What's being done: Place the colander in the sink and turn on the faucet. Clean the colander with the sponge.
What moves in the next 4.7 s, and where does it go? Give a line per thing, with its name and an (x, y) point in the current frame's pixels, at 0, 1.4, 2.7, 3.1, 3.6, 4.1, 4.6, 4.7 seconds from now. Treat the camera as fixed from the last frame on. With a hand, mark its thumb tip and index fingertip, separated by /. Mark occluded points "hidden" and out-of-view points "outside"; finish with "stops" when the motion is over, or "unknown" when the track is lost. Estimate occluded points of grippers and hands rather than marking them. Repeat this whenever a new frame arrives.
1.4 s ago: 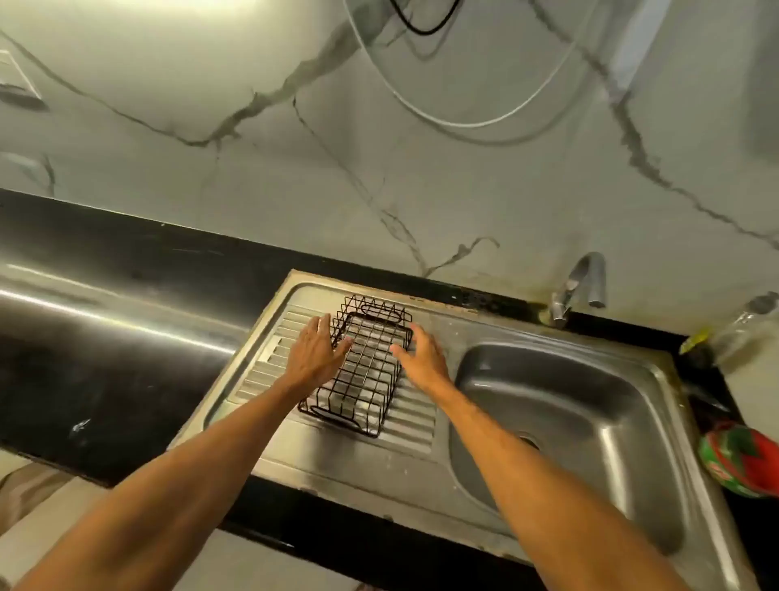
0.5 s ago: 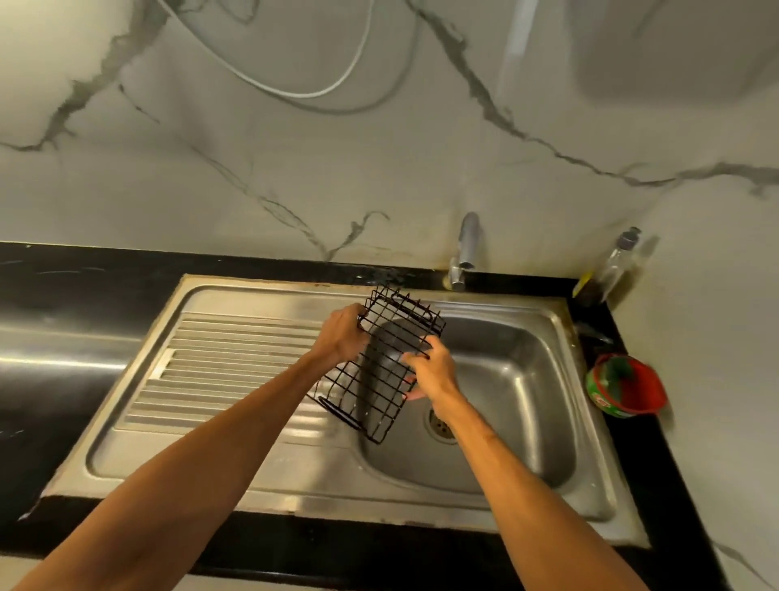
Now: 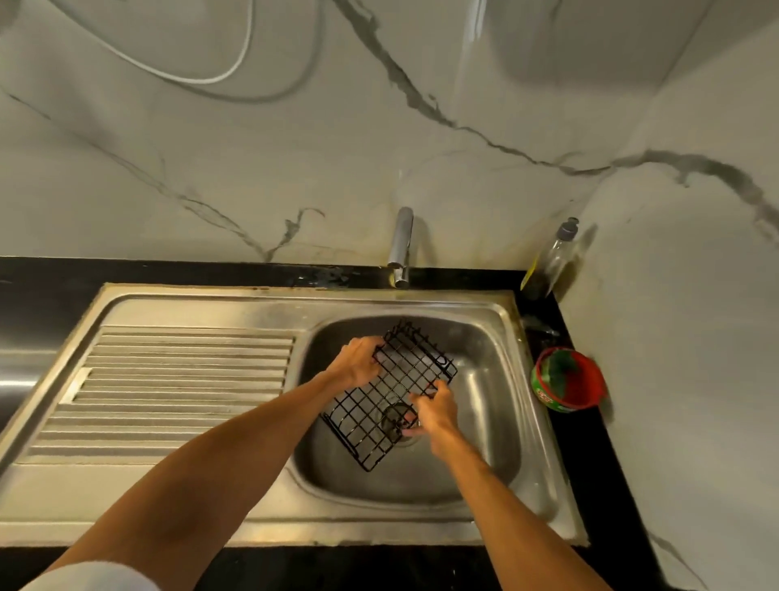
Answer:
black wire basket colander: (389, 395) (388, 416) stops
left hand: (376, 366)/(384, 347) (369, 356)/(359, 335) (358, 277)/(346, 248) (367, 295)/(356, 264) (403, 365)/(396, 337) (482, 372)/(481, 337) (508, 366)/(509, 333) (502, 367)/(502, 334)
right hand: (417, 403)/(432, 382) (423, 363)/(431, 355) (386, 291)/(389, 272) (396, 322)/(390, 288) (470, 360)/(465, 344) (558, 366)/(561, 364) (540, 373)/(551, 367) (540, 375)/(547, 367)

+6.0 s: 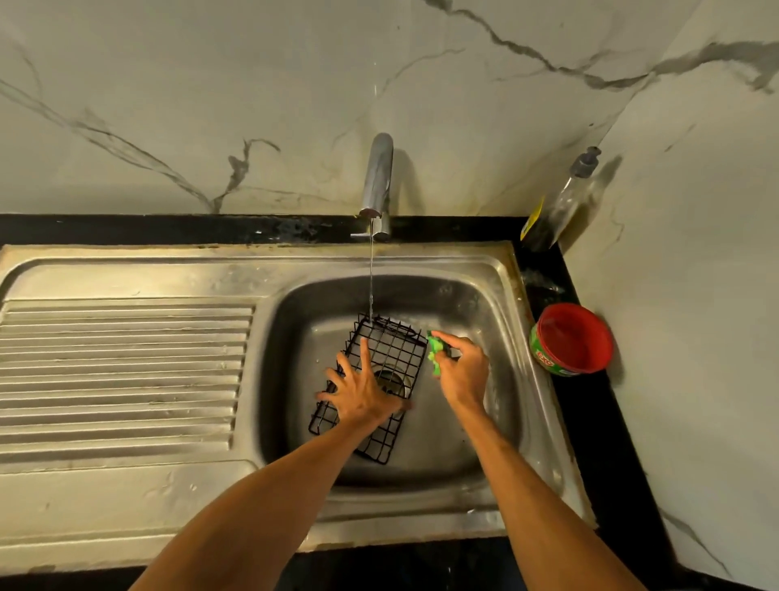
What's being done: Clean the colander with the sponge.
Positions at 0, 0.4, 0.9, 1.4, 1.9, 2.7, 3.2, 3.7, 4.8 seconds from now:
black wire basket colander: (371, 388) (371, 390) (356, 364) (343, 371) (343, 342) (333, 336) (333, 326) (320, 337) (328, 389)
green sponge: (435, 352) (431, 353) (398, 307) (392, 305) (377, 300) (356, 345) (346, 357) (335, 379) (351, 327)
left hand: (414, 405)/(361, 339) (405, 409)/(358, 343) (364, 374)/(332, 317) (321, 375)/(331, 336) (322, 343)/(325, 312) (315, 332)/(314, 316) (311, 321)/(314, 317) (304, 344)/(291, 337) (294, 404)/(293, 347)
right hand: (433, 351)/(433, 325) (432, 348)/(429, 331) (403, 337)/(391, 314) (405, 323)/(390, 306) (390, 323)/(370, 309) (377, 362)/(354, 350) (365, 378)/(337, 369) (356, 420)/(323, 402) (363, 352)/(333, 340)

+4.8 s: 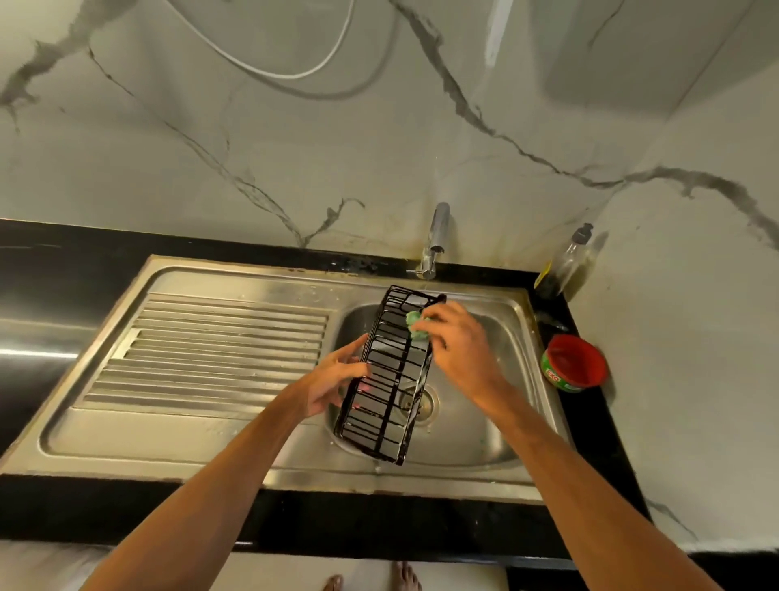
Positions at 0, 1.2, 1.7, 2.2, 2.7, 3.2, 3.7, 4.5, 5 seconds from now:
black wire basket colander: (389, 374) (420, 358) (423, 347) (420, 344) (412, 330) (412, 322) (414, 331) (417, 333) (422, 325)
green sponge: (416, 324) (482, 310) (474, 302) (466, 309) (452, 308) (410, 333) (431, 306) (421, 317) (450, 293)
left hand: (374, 372)/(370, 338) (402, 361)/(416, 318) (396, 363)/(421, 312) (437, 349)/(409, 301) (417, 361)/(398, 305) (412, 358)/(393, 302) (420, 365)/(407, 304) (426, 362)/(409, 284) (409, 362)/(399, 284)
right hand: (432, 333)/(414, 322) (482, 311)/(480, 304) (462, 310)/(470, 293) (458, 311)/(462, 299) (462, 311)/(445, 295) (414, 342)/(401, 330) (432, 302)/(424, 291) (434, 319)/(422, 310) (463, 301)/(451, 289)

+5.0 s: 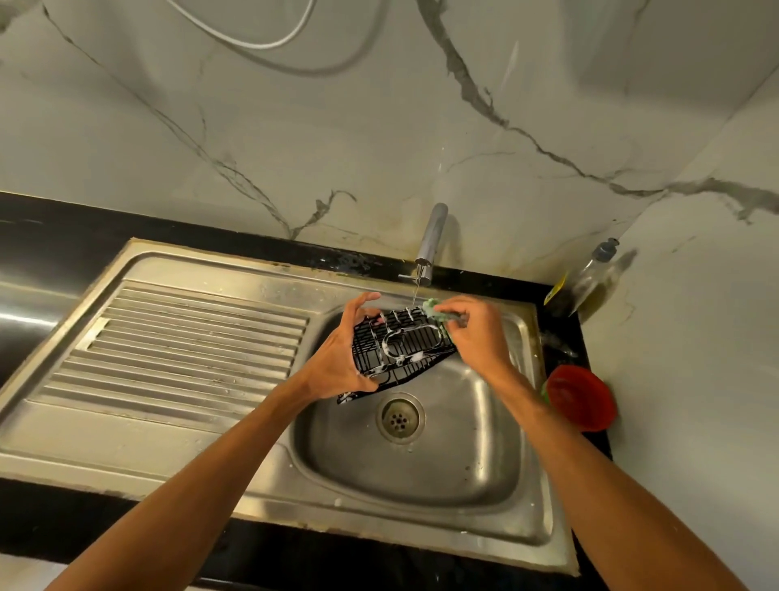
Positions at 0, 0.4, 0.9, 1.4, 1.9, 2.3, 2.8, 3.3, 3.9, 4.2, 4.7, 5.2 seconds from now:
black wire basket colander: (398, 349) (389, 356) (381, 354) (388, 363) (393, 390) (392, 371) (408, 347) (405, 340) (384, 344) (377, 349) (386, 349) (384, 349)
green sponge: (437, 312) (439, 336) (397, 351) (441, 349) (414, 363) (427, 358) (390, 326) (417, 332) (419, 307) (406, 315) (427, 332) (427, 332)
left hand: (380, 389)/(376, 299) (371, 389)/(369, 305) (373, 384)/(365, 300) (361, 386)/(353, 300) (395, 388)/(375, 328) (388, 380)/(369, 326) (385, 379)/(370, 314) (383, 370)/(364, 311) (361, 373)/(352, 313) (351, 375)/(345, 317) (358, 369)/(350, 310) (345, 368)/(344, 313)
right hand: (451, 322)/(438, 308) (455, 342)/(440, 328) (418, 359)/(399, 346) (432, 345)/(440, 324) (417, 369)/(407, 351) (422, 357)/(422, 333) (398, 337)/(382, 326) (433, 343)/(419, 326) (426, 312)/(415, 295) (419, 321)/(402, 312) (438, 346)/(422, 333) (446, 349)/(428, 334)

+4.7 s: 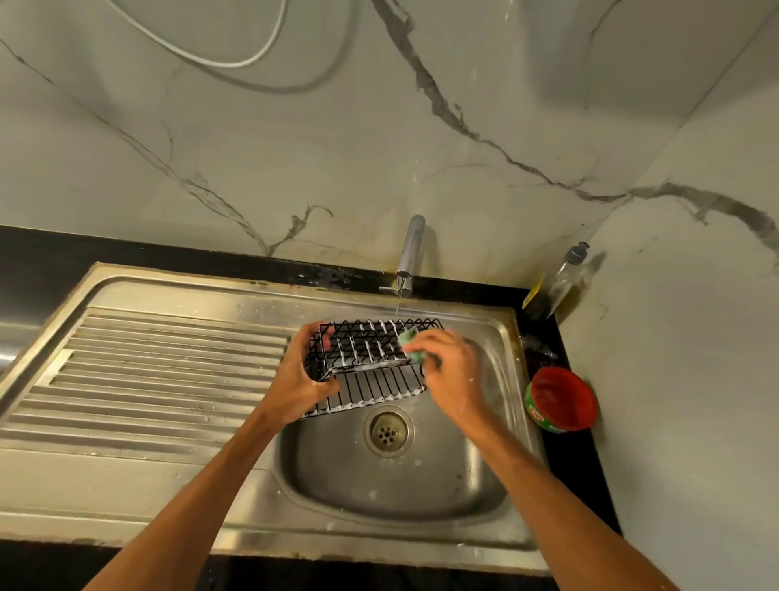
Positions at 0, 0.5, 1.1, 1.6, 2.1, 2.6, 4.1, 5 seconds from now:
black wire basket colander: (371, 364) (369, 364) (372, 373) (374, 421) (367, 385) (351, 375) (378, 353) (389, 348)
green sponge: (411, 344) (412, 344) (450, 351) (439, 360) (395, 353) (382, 351) (425, 326) (450, 319)
left hand: (345, 387)/(333, 326) (331, 386)/(326, 330) (321, 402)/(307, 339) (391, 414)/(377, 354) (392, 405)/(376, 329) (399, 396)/(382, 324) (382, 384)/(374, 307) (371, 391)/(363, 312)
right hand: (423, 357)/(407, 345) (431, 360)/(412, 346) (442, 357)/(452, 337) (428, 372)/(426, 353) (428, 369)/(398, 347) (394, 367)/(375, 352) (434, 331)/(424, 316) (459, 322)/(446, 312)

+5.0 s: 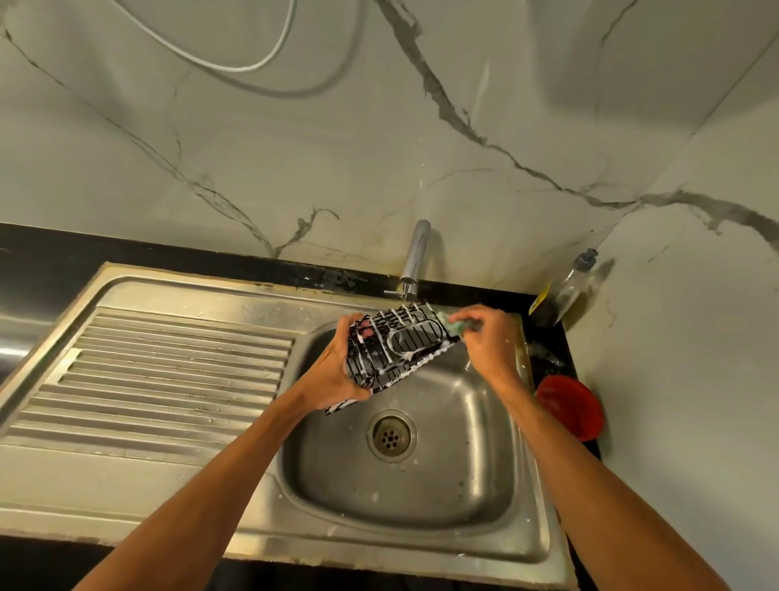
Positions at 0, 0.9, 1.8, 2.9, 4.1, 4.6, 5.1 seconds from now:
black wire basket colander: (392, 353) (400, 358) (384, 357) (379, 382) (385, 363) (387, 371) (381, 367)
green sponge: (454, 325) (445, 333) (419, 325) (420, 352) (446, 342) (386, 328) (443, 348)
left hand: (373, 397)/(367, 317) (392, 396)/(375, 337) (387, 391)/(369, 330) (379, 395)/(358, 343) (377, 386)/(357, 330) (378, 390)/(360, 333) (369, 389)/(351, 332)
right hand: (463, 329)/(450, 318) (445, 333)/(446, 320) (432, 339)/(421, 315) (424, 357)/(415, 349) (456, 350)/(445, 332) (392, 339)/(383, 327) (444, 353)/(439, 341)

